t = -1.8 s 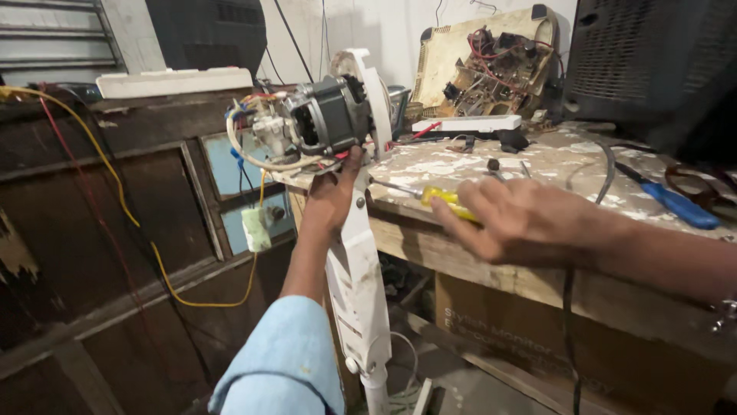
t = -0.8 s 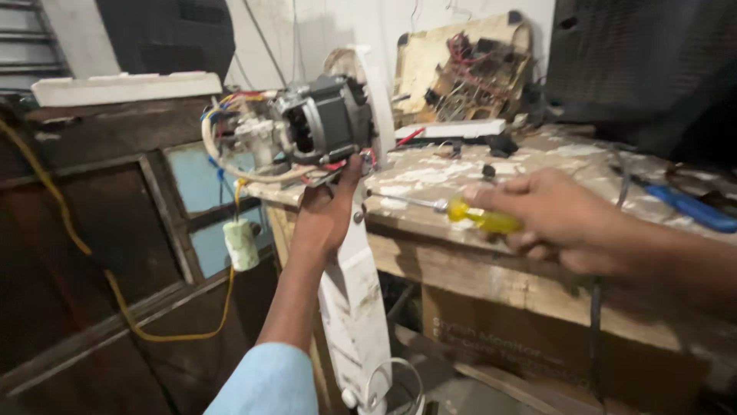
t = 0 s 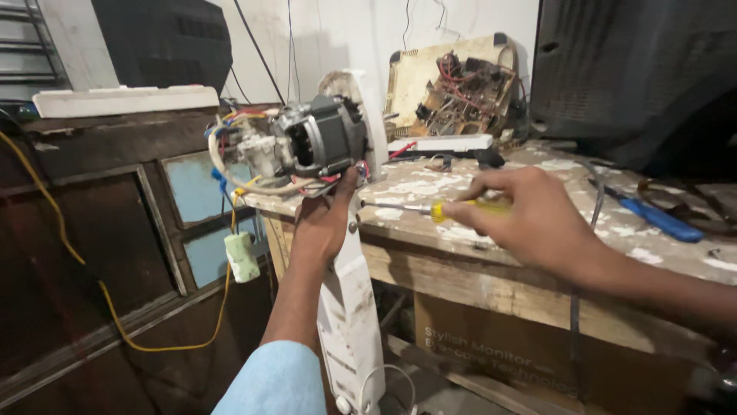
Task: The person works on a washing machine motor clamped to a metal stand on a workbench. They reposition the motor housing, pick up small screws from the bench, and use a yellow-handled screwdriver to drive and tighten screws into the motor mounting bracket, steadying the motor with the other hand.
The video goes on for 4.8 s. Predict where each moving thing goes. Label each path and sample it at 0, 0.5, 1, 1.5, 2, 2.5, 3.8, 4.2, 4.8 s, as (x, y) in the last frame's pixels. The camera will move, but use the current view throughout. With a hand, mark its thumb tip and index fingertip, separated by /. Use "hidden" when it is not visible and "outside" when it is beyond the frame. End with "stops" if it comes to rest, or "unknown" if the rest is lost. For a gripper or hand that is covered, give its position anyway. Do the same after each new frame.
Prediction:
yellow-handled screwdriver: (439, 211) (436, 217) (434, 213) (441, 213) (425, 220) (428, 214) (413, 206) (419, 209) (414, 214)
motor on white stand: (326, 138) (321, 139) (319, 148) (318, 146) (309, 148) stops
left hand: (354, 171)/(337, 167) (352, 173)/(330, 176) (350, 178)/(321, 178) (355, 172)/(318, 172) (345, 176)/(327, 179) (349, 169)/(317, 169) (345, 169)/(331, 171) (343, 168)/(319, 189) (349, 165)/(321, 169)
right hand: (458, 214)/(466, 205) (482, 238)/(458, 219) (472, 224)/(447, 214) (452, 224)/(451, 183) (472, 230)/(437, 210) (446, 227)/(457, 219) (444, 219)/(438, 208) (431, 214)/(436, 209) (429, 231)/(431, 207)

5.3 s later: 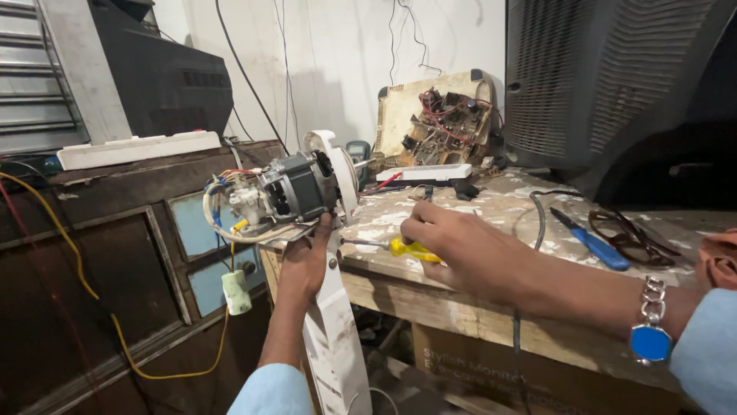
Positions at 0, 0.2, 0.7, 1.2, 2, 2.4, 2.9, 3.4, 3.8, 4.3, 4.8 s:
yellow-handled screwdriver: (397, 246) (391, 243) (405, 246) (401, 250) (404, 255) (357, 279) (346, 273) stops
motor on white stand: (302, 188) (303, 189) (302, 189) (301, 191) (299, 190) (293, 195) (295, 194) (318, 188) (316, 185) (313, 185) (309, 186)
left hand: (331, 205)/(308, 209) (333, 205)/(309, 206) (334, 204)/(322, 205) (333, 207)/(319, 205) (331, 207)/(318, 210) (326, 210)/(307, 217) (274, 199)/(265, 194) (308, 185)/(272, 203) (296, 175)/(262, 181) (293, 178)/(267, 177) (292, 182)/(262, 181)
right hand: (420, 269)/(408, 240) (420, 250)/(403, 236) (419, 251)/(421, 225) (410, 250)/(421, 254) (408, 246)/(415, 259) (320, 320)/(367, 285) (305, 311)/(331, 298) (306, 306)/(333, 295) (296, 299)/(324, 285) (298, 299)/(334, 288) (294, 303)/(335, 292)

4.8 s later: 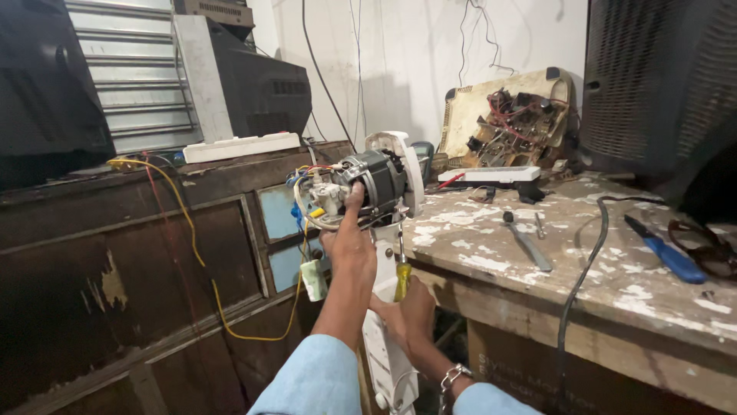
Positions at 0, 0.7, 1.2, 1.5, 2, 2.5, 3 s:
yellow-handled screwdriver: (403, 269) (426, 299) (535, 203) (672, 199) (686, 210) (702, 206) (661, 242)
left hand: (358, 178)/(333, 176) (378, 206)/(364, 206) (549, 255)/(540, 233) (692, 285)/(688, 268) (703, 285)/(707, 271) (665, 286)/(676, 276) (636, 269)/(638, 256)
right hand: (354, 285)/(391, 280) (409, 311)/(429, 308) (559, 233)/(559, 203) (687, 230)/(699, 206) (704, 248)/(715, 217) (723, 237)/(731, 207) (660, 264)/(658, 234)

